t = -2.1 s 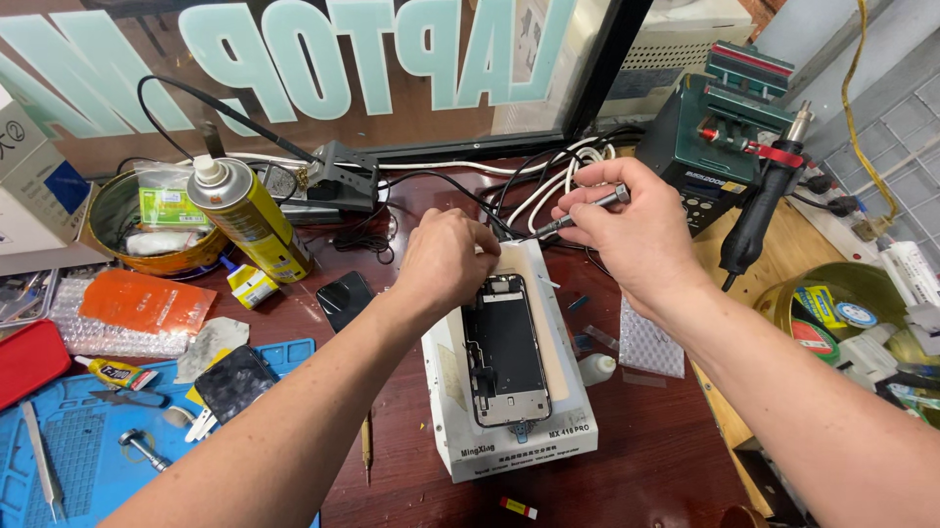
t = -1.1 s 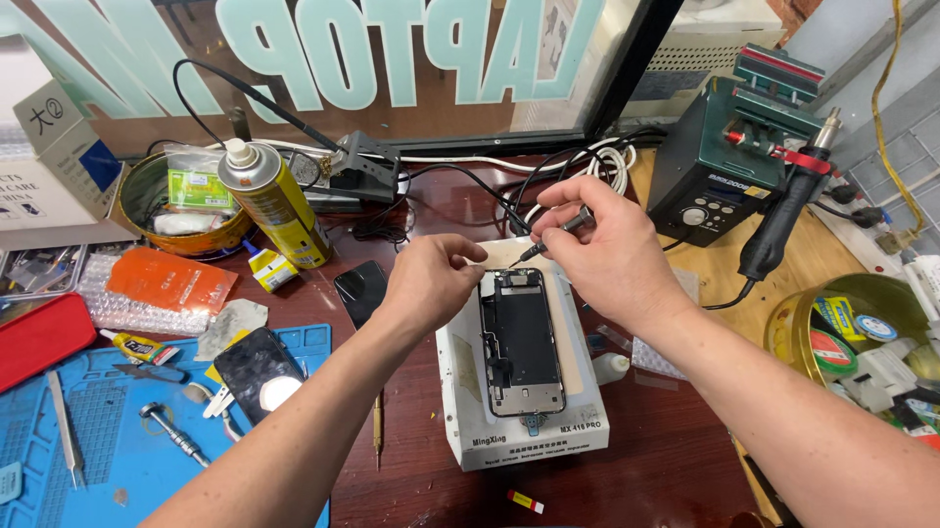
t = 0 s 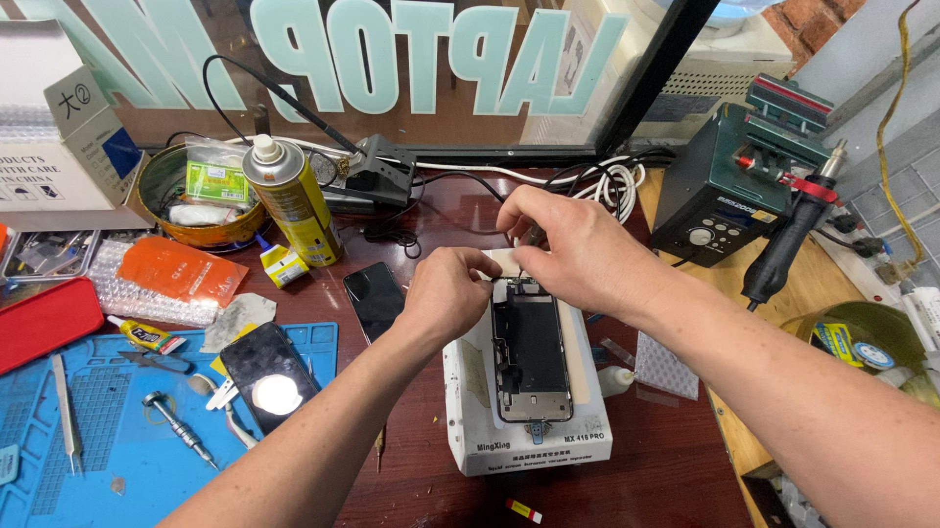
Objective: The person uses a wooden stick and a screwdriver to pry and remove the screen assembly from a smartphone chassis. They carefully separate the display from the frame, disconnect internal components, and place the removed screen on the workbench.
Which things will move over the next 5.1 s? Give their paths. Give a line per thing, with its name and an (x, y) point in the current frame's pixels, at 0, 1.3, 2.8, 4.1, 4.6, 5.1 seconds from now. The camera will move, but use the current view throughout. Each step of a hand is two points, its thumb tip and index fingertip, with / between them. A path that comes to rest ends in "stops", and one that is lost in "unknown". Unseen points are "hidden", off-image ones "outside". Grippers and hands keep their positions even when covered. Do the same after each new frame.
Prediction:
silver precision screwdriver: (529, 246) (572, 231) (610, 264) (574, 261) (589, 264) (588, 261)
left hand: (480, 283)/(497, 274) (500, 270)/(501, 255) (492, 290)/(496, 273) (490, 291)/(496, 274) (489, 290)/(495, 275) (491, 279)/(495, 266)
right hand: (517, 248)/(509, 226) (565, 224)/(569, 196) (608, 264)/(604, 230) (558, 268)/(552, 246) (577, 259)/(571, 241) (588, 263)/(559, 239)

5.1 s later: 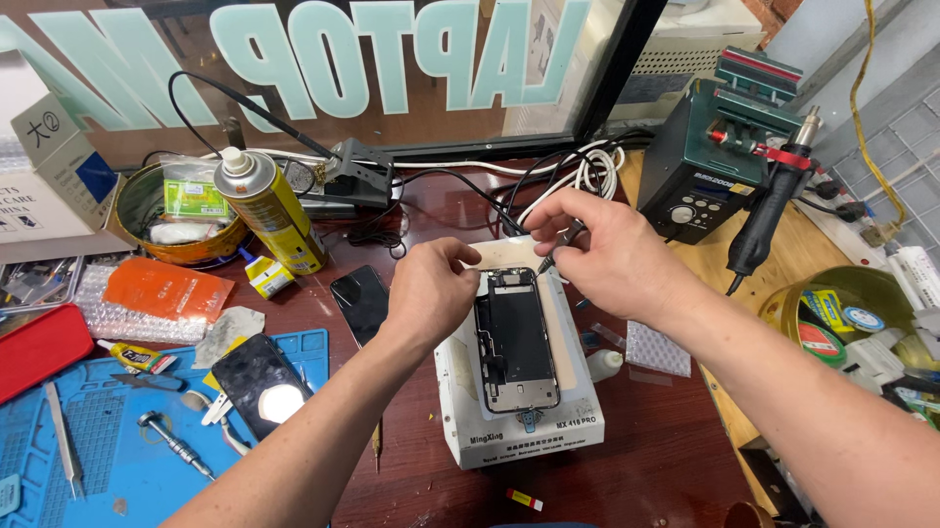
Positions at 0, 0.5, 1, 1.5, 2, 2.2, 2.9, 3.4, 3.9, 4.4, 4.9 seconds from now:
silver precision screwdriver: (560, 246) (576, 231) (576, 242) (577, 241) (566, 246) (564, 238) (574, 233) (591, 229) (610, 224) (602, 219) (575, 228)
left hand: (470, 272)/(474, 259) (492, 271)/(493, 252) (501, 285)/(509, 280) (499, 285)/(509, 280) (499, 283)/(507, 280) (498, 284)/(508, 279) (515, 280)/(510, 271) (485, 250)/(490, 245) (472, 242)/(483, 238) (490, 256)/(493, 247) (492, 253)/(493, 248)
right hand: (560, 248)/(530, 227) (567, 225)/(558, 198) (572, 236)/(562, 212) (577, 240)/(566, 209) (560, 241)/(555, 216) (540, 255)/(538, 220) (565, 227)/(563, 198) (584, 214)/(589, 191) (614, 203)/(614, 170) (578, 219)/(569, 199) (548, 241)/(545, 214)

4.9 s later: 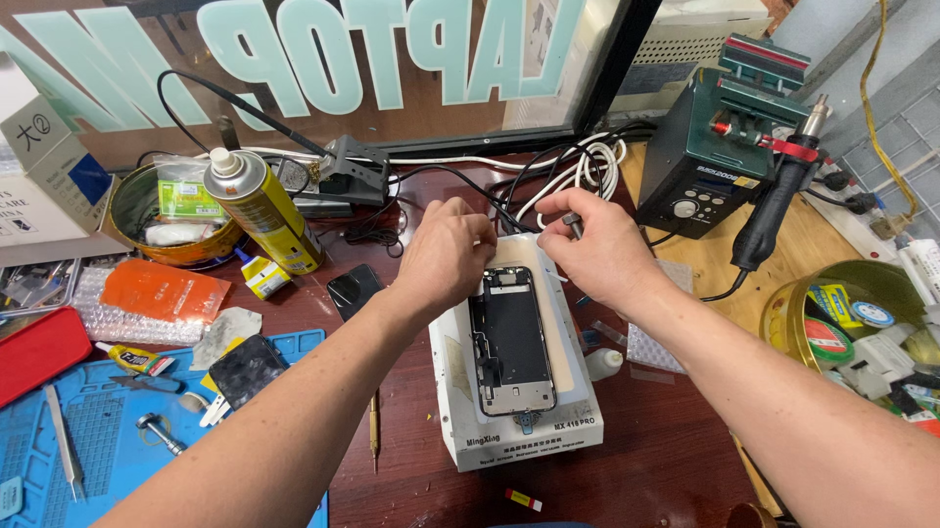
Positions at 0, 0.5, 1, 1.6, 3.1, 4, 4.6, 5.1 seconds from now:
silver precision screwdriver: (573, 224) (521, 225) (506, 229) (480, 240) outside outside outside (2, 416)
left hand: (488, 251)/(490, 246) (475, 221)/(472, 227) (445, 229)/(447, 239) (424, 242)/(428, 253) outside outside outside outside
right hand: (545, 238)/(542, 211) (506, 246)/(498, 206) (497, 244)/(489, 207) (490, 246)/(468, 217) outside outside outside outside

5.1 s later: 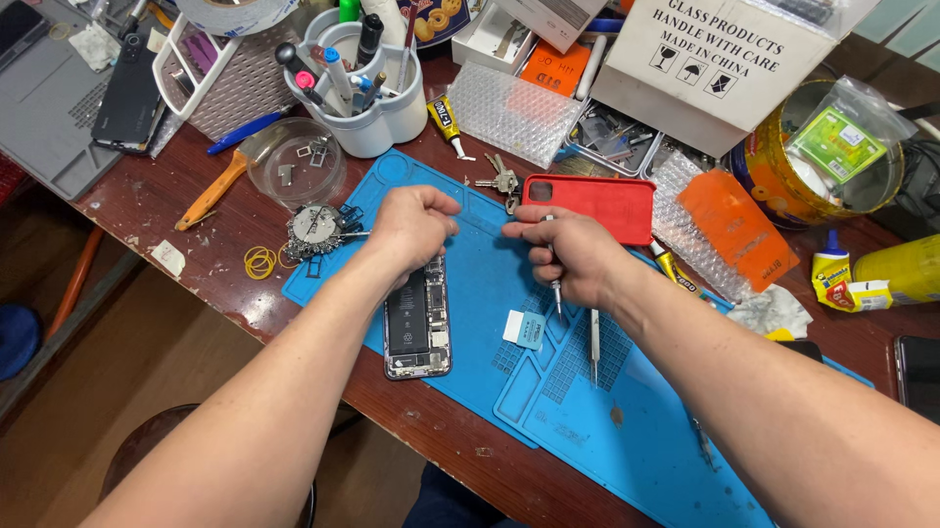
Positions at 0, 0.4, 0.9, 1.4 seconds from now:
silver precision screwdriver: (554, 265) (607, 262) outside outside
left hand: (454, 229)/(460, 215) (553, 226)/(552, 228) outside outside
right hand: (528, 231)/(517, 213) (593, 204)/(578, 210) outside outside

